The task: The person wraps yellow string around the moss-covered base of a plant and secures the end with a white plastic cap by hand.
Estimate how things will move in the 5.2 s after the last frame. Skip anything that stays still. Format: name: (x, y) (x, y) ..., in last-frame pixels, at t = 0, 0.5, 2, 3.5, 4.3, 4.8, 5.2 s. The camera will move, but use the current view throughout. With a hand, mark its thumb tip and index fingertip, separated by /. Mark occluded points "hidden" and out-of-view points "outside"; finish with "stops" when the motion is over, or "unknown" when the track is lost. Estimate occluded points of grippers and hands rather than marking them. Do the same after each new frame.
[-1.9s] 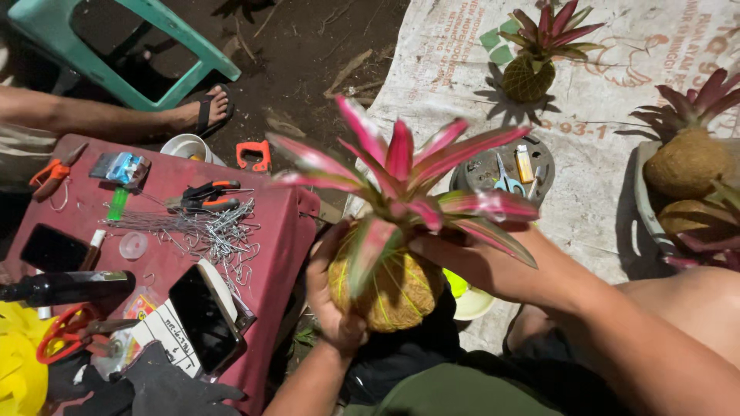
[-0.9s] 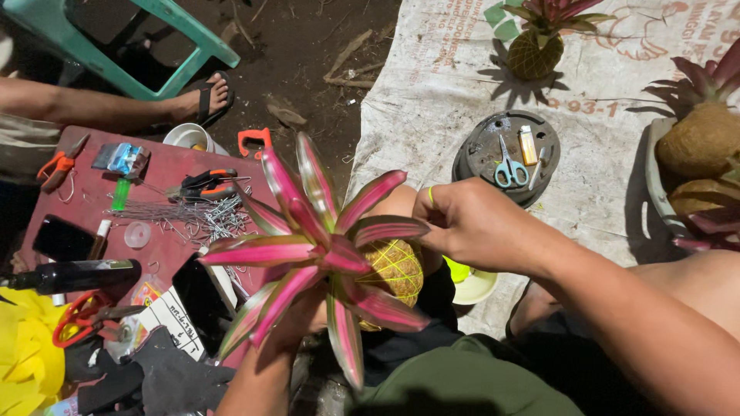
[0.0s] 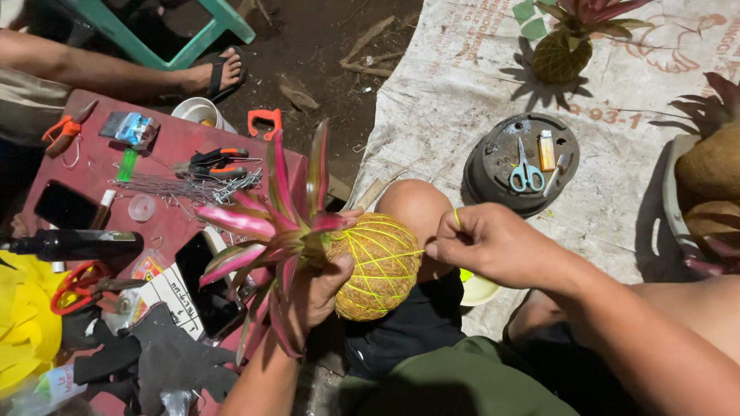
pink-leaved plant with moss ball base: (350, 257) (361, 243) (369, 253) (369, 247) (399, 244) (403, 253) (388, 261)
yellow string: (423, 251) (424, 251) (445, 278) (429, 250) (476, 272) (455, 240) (430, 246)
left hand: (352, 258)/(352, 219) (327, 231)/(371, 198) (393, 295)/(374, 237) (373, 291)/(344, 226) (434, 300)/(406, 225) (432, 311)/(406, 235) (380, 341)/(356, 241)
right hand: (430, 247)/(453, 259) (429, 256)/(447, 271) (456, 281)/(477, 293) (427, 253)/(412, 244) (510, 273)/(511, 264) (464, 239)/(460, 233) (427, 261)/(414, 249)

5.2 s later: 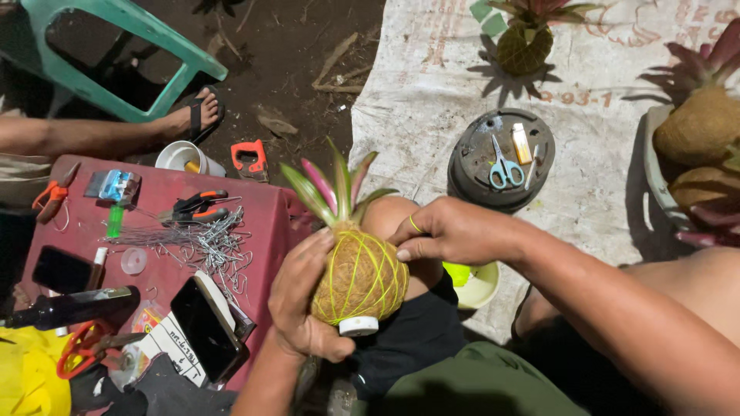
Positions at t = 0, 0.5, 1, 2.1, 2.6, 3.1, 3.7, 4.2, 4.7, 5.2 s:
pink-leaved plant with moss ball base: (355, 266) (326, 250) (368, 274) (368, 237) (370, 243) (369, 242) (370, 263) (352, 255) (344, 281) (353, 281)
yellow string: (405, 245) (381, 267) (398, 278) (419, 235) (412, 230) (409, 227) hidden hidden (400, 219) (401, 227)
left hand: (357, 345)/(321, 251) (231, 283)/(262, 231) (298, 276)/(306, 252) (399, 286)/(313, 233) (391, 294)/(292, 242) (381, 292)/(303, 237) (379, 310)/(359, 252) (359, 301)/(364, 261) (341, 314)/(349, 272) (367, 304)/(373, 262)
right hand: (402, 260)/(390, 250) (383, 274)/(374, 261) (393, 293)/(404, 282) (428, 231)/(430, 227) (414, 231)/(413, 230) (411, 228)/(412, 217) (405, 274)/(388, 259) (402, 257)/(390, 228) (396, 262)/(395, 247) (399, 241)/(411, 241)

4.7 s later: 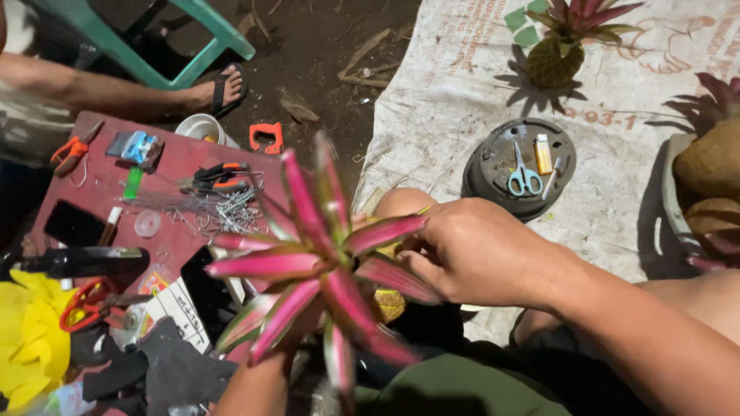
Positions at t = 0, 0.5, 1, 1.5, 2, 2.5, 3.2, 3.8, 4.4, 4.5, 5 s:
pink-leaved plant with moss ball base: (350, 277) (358, 278) (378, 275) (362, 270) (360, 268) (390, 244) (385, 254) (388, 259) (389, 263) (391, 262) (383, 259)
yellow string: (414, 220) (412, 228) (433, 259) (426, 288) (428, 280) (451, 251) (450, 302) (448, 304) (459, 323) (453, 312) (431, 275)
left hand: (344, 310)/(356, 268) (370, 302)/(380, 261) (380, 275)/(395, 238) (368, 271)/(363, 221) (345, 268)/(353, 230) (355, 217)/(373, 187) (420, 319)/(415, 254) (411, 316)/(401, 252) (420, 319)/(411, 256) (419, 317)/(409, 254) (400, 307)/(383, 244)
right hand: (406, 263)/(406, 247) (409, 242)/(421, 243) (435, 259)/(451, 264) (432, 293)/(454, 300) (433, 281)/(450, 291) (449, 256)/(458, 275) (457, 307)/(482, 314) (459, 308)/(482, 328) (483, 333)/(494, 347) (476, 323)/(488, 337) (432, 280)/(443, 287)

